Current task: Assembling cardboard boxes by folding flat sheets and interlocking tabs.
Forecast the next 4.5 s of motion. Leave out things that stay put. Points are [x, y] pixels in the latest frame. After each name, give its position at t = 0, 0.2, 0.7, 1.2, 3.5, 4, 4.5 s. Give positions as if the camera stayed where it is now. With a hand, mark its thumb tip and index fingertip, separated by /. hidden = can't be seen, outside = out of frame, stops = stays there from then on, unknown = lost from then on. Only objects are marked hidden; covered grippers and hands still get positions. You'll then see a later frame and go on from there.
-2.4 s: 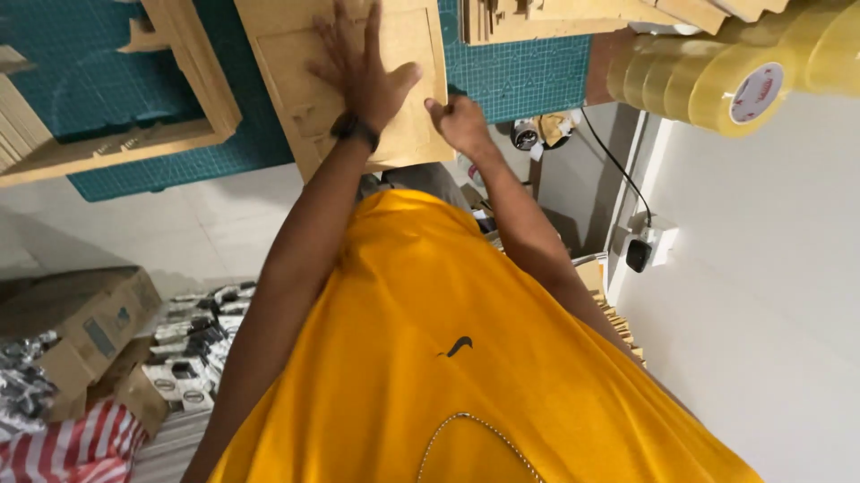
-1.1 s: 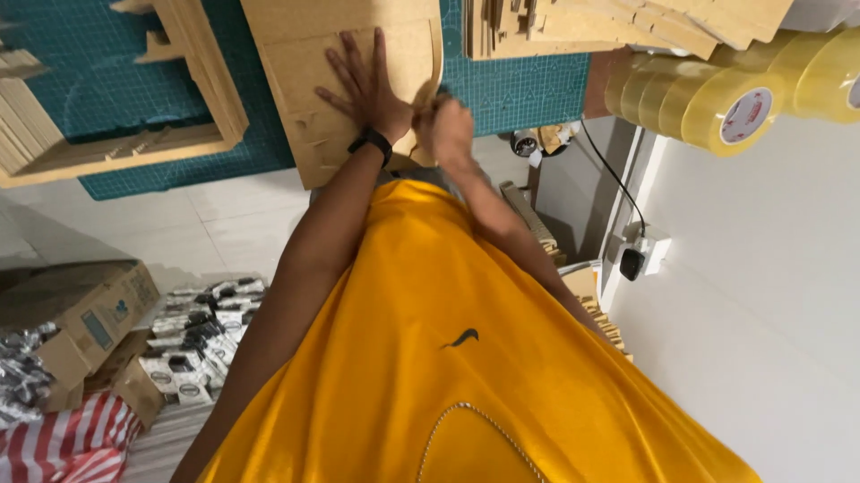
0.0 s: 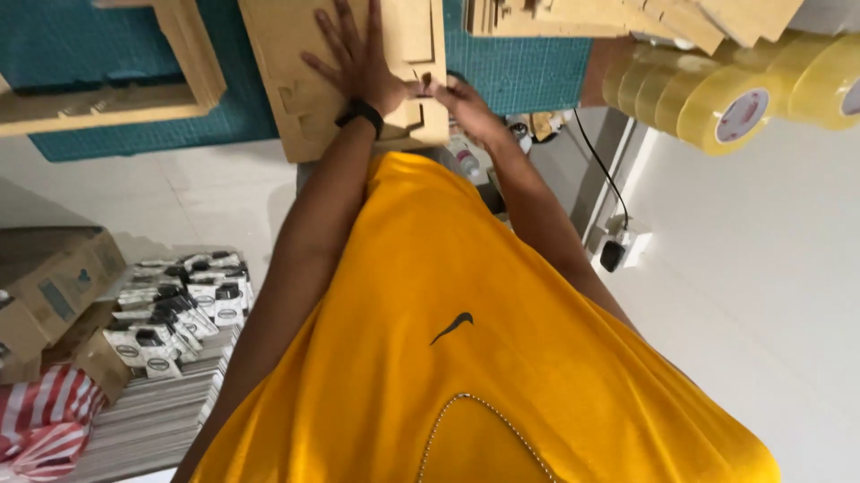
die-cut cardboard sheet: [352, 60] [359, 79] [359, 68] [356, 51] [488, 38] [411, 61] [394, 46]
left hand: [430, 90]/[374, 2] [405, 89]/[388, 26] [392, 160]/[387, 150] [399, 163]/[398, 147] unknown
right hand: [430, 87]/[427, 96] [434, 119]/[444, 102] [468, 105]/[439, 112] [401, 113]/[410, 114] [447, 171]/[472, 166] [485, 71]/[479, 64] [454, 63]/[454, 61]

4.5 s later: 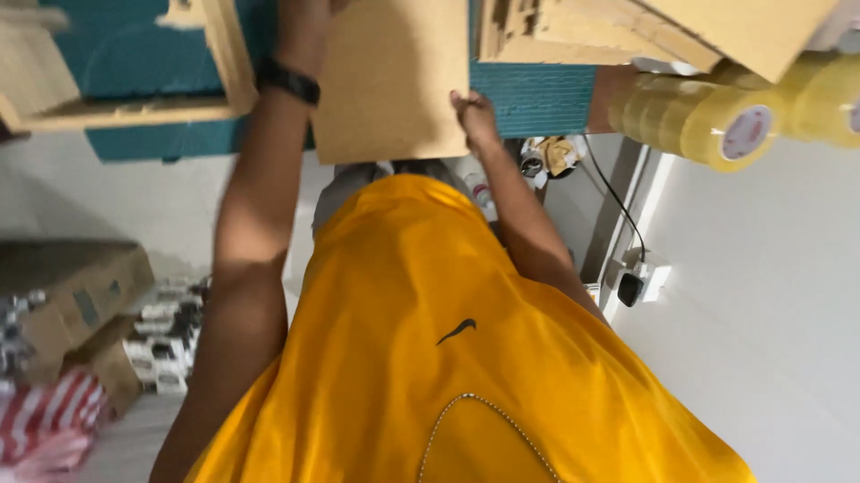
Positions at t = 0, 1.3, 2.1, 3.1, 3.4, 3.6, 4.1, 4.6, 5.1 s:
die-cut cardboard sheet: [392, 70] [389, 61] [392, 73] [395, 131] [393, 126] [380, 128] [381, 120] [386, 98] [384, 84]
left hand: outside [335, 132]/[323, 128] [380, 151]/[383, 149] [376, 157]/[379, 162] [416, 151]/[405, 157] [439, 149]/[446, 100] [436, 144]/[434, 93] [331, 86]/[298, 50] [323, 62]/[311, 70]
right hand: [453, 91]/[453, 90] [335, 129]/[364, 136] [354, 127]/[370, 139] [442, 122]/[454, 133] [462, 145]/[454, 159] [459, 142]/[446, 165] [466, 131]/[455, 162] [464, 122]/[471, 108] [382, 76]/[379, 92]

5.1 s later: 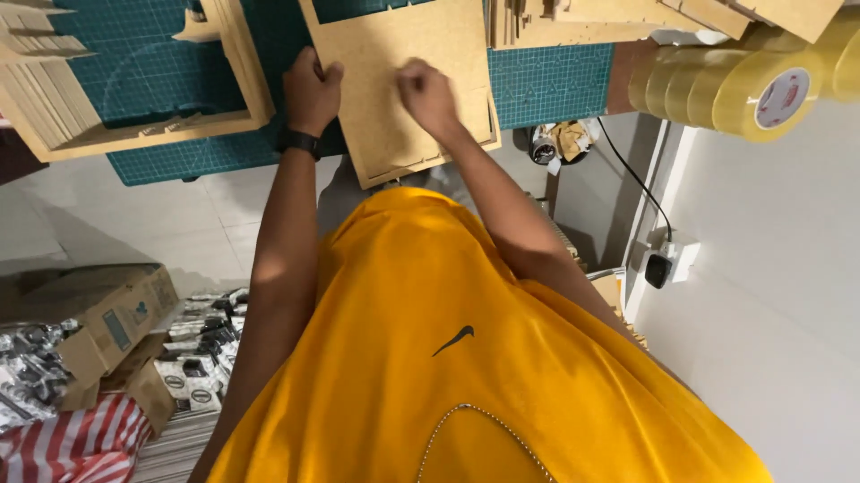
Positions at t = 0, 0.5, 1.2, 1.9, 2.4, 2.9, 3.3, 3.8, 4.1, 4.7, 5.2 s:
die-cut cardboard sheet: [403, 81] [418, 89] [413, 97] [415, 64] [410, 67] [415, 65] [415, 70] [414, 84] [422, 88] [402, 101] [375, 93]
left hand: [338, 64]/[328, 73] [341, 61]/[332, 72] [339, 100]/[330, 75] [347, 117]/[341, 98] [360, 124]/[338, 126] [354, 112]/[354, 126] [362, 101]/[360, 118] [357, 108]/[341, 109] [360, 93]/[348, 97] [353, 88]/[327, 66] [312, 105]/[311, 87]
right hand: [403, 73]/[400, 89] [353, 57]/[379, 80] [350, 95]/[377, 109] [356, 88]/[377, 103] [369, 122]/[397, 125] [360, 91]/[387, 111] [392, 116]/[413, 124] [394, 95]/[403, 111] [364, 71]/[378, 96] [398, 61]/[400, 77] [439, 73]/[452, 67]

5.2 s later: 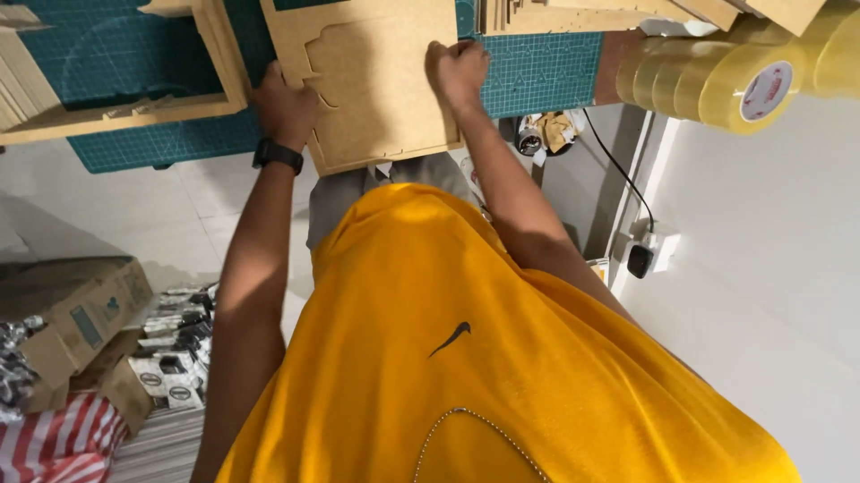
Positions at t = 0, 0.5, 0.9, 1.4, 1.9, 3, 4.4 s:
left hand: [302, 89]/[301, 70] [367, 96]/[324, 42] [444, 45]/outside [443, 45]/outside [444, 53]/outside [434, 76]/outside [429, 54]/[367, 15]
right hand: [436, 58]/[450, 52] [445, 43]/[460, 53] [457, 56]/[456, 55] [443, 30]/[438, 42] [458, 81]/[459, 76] [438, 95]/[430, 86] [446, 48]/[438, 69]

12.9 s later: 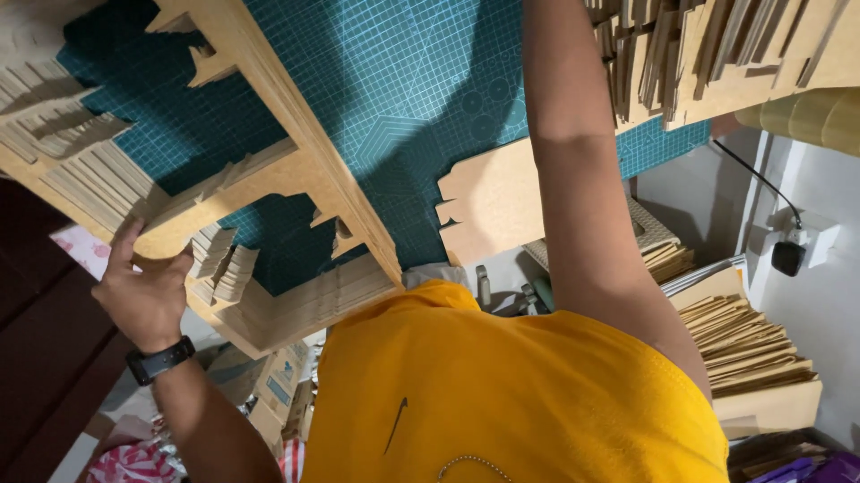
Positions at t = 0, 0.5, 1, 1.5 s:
stack of cardboard offcut frames: [215, 181] [231, 204] [223, 204] [242, 200]
left hand: [186, 249]/[138, 220] [183, 253]/[145, 222] [180, 244]/[143, 217] [180, 243]/[117, 217]

